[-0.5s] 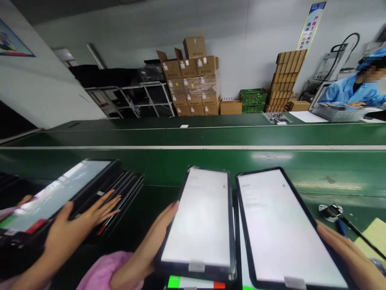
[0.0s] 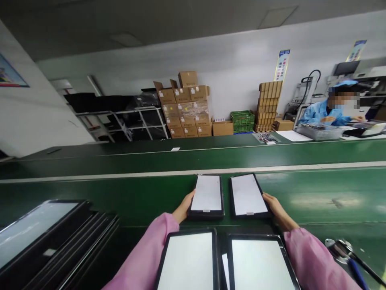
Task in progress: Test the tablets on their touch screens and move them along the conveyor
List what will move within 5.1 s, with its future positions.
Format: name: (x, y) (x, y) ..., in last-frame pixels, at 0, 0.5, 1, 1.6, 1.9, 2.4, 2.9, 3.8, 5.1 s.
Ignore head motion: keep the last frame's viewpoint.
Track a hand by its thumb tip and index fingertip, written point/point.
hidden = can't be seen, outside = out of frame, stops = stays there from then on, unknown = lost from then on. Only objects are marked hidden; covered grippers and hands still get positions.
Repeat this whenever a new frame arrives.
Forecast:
black tablet: (207, 194) (219, 198) stops
black tablet: (248, 195) (258, 198) stops
black tablet: (262, 270) (262, 270) (262, 270) (262, 270) (262, 270) (262, 270) outside outside outside
clear protective film: (262, 270) (262, 270) (262, 270) (262, 270) outside (256, 241) (253, 247) (264, 250) outside
left hand: (202, 185)/(204, 191) outside outside outside outside (232, 217)/(232, 219) (235, 223)/(233, 225) (233, 218)/(234, 221) (210, 226)/(207, 235)
right hand: (256, 185)/(254, 191) (280, 217)/(263, 215) (273, 216)/(261, 229) (273, 231)/(267, 227) (283, 235)/(277, 232) outside outside outside unknown

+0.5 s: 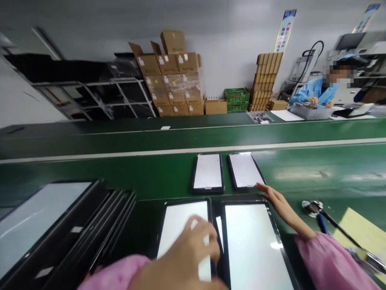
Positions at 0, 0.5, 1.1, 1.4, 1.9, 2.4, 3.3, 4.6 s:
black tablet: (255, 250) (255, 250) (255, 250) (255, 250) (255, 250) (252, 258) (258, 264) (254, 266)
clear protective film: (255, 250) (255, 250) (255, 250) (255, 257) (246, 210) (244, 214) (250, 215) (256, 278)
left hand: (221, 262)/(209, 255) outside outside outside (225, 189)/(225, 191) (227, 194)/(225, 197) (226, 190)/(226, 193) (203, 198)/(201, 206)
right hand: (267, 187)/(252, 187) (262, 187)/(250, 198) (261, 198)/(255, 197) (269, 201)/(264, 200) (318, 282)/(302, 270) outside outside outside

